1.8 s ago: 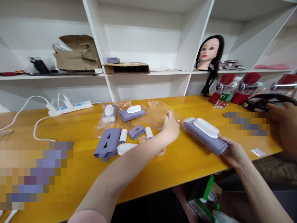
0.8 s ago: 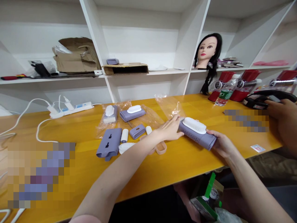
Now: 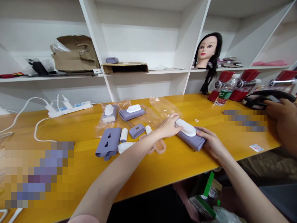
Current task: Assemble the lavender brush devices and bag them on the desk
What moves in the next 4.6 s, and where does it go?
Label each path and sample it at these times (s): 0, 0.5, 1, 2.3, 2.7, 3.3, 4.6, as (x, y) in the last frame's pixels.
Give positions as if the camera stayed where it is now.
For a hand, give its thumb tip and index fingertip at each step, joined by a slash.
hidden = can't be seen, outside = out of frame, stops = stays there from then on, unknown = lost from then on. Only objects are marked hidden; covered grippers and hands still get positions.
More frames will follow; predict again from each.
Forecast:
lavender brush device: (189, 133) (186, 128) (182, 122) (177, 123) (177, 124) (174, 121) (169, 115)
clear plastic bag: (165, 109) (167, 108) (173, 111) (171, 117) (171, 118) (170, 116) (166, 114)
left hand: (182, 128)/(183, 120) (182, 129)/(182, 117) (188, 139)/(185, 123) (182, 134)/(174, 120) unknown
right hand: (195, 131)/(193, 127) (190, 128)/(192, 123) (189, 125)/(189, 122) (186, 129)/(186, 126) (184, 124)/(185, 125) (191, 135)/(186, 136) (181, 130)/(174, 126)

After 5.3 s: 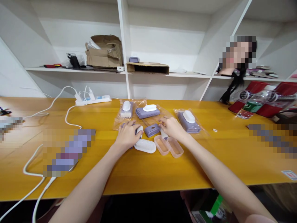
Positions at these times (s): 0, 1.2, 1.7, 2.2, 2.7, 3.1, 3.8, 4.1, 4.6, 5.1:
lavender brush device: (148, 111) (143, 113) (142, 117) (145, 115) (148, 116) (150, 118) (165, 126) (165, 127) (145, 113) (148, 116)
left hand: (141, 130)/(141, 128) (143, 134)/(143, 130) (134, 116)/(133, 112) (146, 130)/(145, 120) (151, 133)/(147, 121) (151, 134)/(149, 119) (157, 145)/(158, 135) (156, 148)/(157, 136) (147, 132)/(144, 122) (153, 140)/(146, 130)
right hand: (160, 124)/(158, 122) (148, 115)/(140, 109) (145, 121)/(134, 115) (150, 128)/(151, 117) (152, 134)/(149, 121) (162, 112)/(152, 115) (181, 110)/(162, 110) (181, 110)/(161, 110) (149, 135)/(149, 121) (150, 136)/(149, 121)

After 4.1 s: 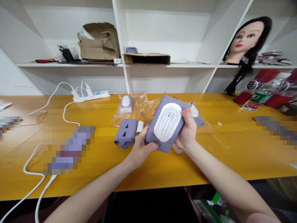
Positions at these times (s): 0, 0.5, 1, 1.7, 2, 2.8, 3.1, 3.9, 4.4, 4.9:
lavender brush device: (167, 123) (145, 108) (148, 111) (147, 110) (126, 101) (141, 113) (142, 117) (153, 133) (154, 135) (156, 136)
white lint roller: (166, 128) (166, 128) (166, 128) (166, 128) (166, 128) hidden hidden (175, 106) (177, 116) (173, 120)
left hand: (158, 145)/(159, 132) (148, 128)/(144, 118) (154, 136)/(147, 126) (147, 122)/(145, 119) (134, 114)/(130, 111) (139, 118)/(139, 114) (132, 112)/(141, 112) (145, 129)/(148, 130) (146, 132)/(149, 133) (150, 133)/(154, 132)
right hand: (186, 103)/(162, 104) (150, 131)/(149, 116) (151, 132)/(150, 116) (154, 127)/(150, 122) (170, 120)/(167, 121) (164, 126)/(165, 125) (166, 127)/(166, 124) (177, 106)/(176, 98) (178, 114)/(177, 103) (174, 119)/(166, 110)

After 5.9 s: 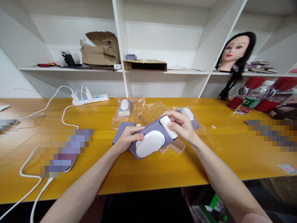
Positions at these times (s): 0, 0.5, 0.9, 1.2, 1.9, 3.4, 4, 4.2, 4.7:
lavender brush device: (152, 139) (149, 140) (150, 140) (152, 140) (152, 140) (144, 143) (143, 143) (142, 143) (145, 140)
white lint roller: (168, 127) (171, 123) (169, 128) (168, 127) (169, 127) (161, 124) (162, 126) (162, 126) (162, 129)
left hand: (146, 136)/(151, 131) (144, 135)/(150, 132) (144, 135)/(150, 133) (145, 136)/(151, 130) (146, 136)/(150, 130) (147, 127)/(147, 133) (145, 129)/(142, 134) (144, 129)/(147, 131) (143, 130)/(147, 123)
right hand: (166, 124)/(162, 119) (170, 119)/(168, 114) (166, 126)/(164, 118) (166, 125)/(162, 118) (166, 126)/(162, 120) (157, 120)/(158, 123) (155, 120)/(160, 124) (156, 121)/(158, 124) (160, 128)/(153, 119)

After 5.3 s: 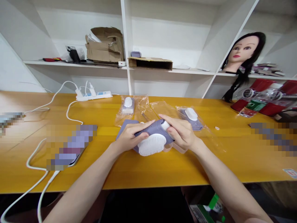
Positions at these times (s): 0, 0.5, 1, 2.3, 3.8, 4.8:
lavender brush device: (153, 139) (147, 129) (152, 139) (152, 140) (152, 136) (152, 144)
white lint roller: (166, 126) (157, 108) (167, 119) (169, 123) (164, 116) (160, 121)
translucent pink cap: (180, 148) (180, 148) (183, 121) (185, 115) (166, 115) (162, 120)
left hand: (148, 132)/(155, 121) (143, 117)/(147, 118) (152, 123)/(154, 129) (152, 127)/(155, 130) (151, 124)/(153, 121) (151, 128)/(153, 114)
right hand: (168, 128)/(158, 115) (181, 146)/(178, 138) (182, 124)/(178, 115) (179, 110)/(175, 107) (164, 119)/(163, 112) (168, 124)/(159, 119)

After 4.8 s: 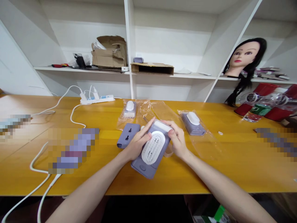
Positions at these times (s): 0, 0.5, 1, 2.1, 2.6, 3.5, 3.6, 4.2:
lavender brush device: (153, 149) (151, 142) (158, 136) (160, 137) (162, 140) (157, 133) (157, 134) (157, 121)
white lint roller: (161, 126) (158, 117) (170, 114) hidden hidden hidden hidden hidden
translucent pink cap: (162, 125) (158, 117) (171, 114) (176, 128) (178, 132) hidden hidden hidden
clear plastic bag: (163, 111) (163, 111) (163, 111) (167, 113) (173, 113) (172, 112) (173, 111) (170, 92)
left hand: (152, 132)/(155, 118) (147, 125)/(150, 118) unknown
right hand: (169, 129)/(160, 124) (167, 123)/(159, 119) (171, 125)/(168, 117) (179, 116)/(178, 119) (177, 115)/(177, 119) (170, 118)/(172, 124) (170, 119)/(171, 125) (179, 109)/(174, 112)

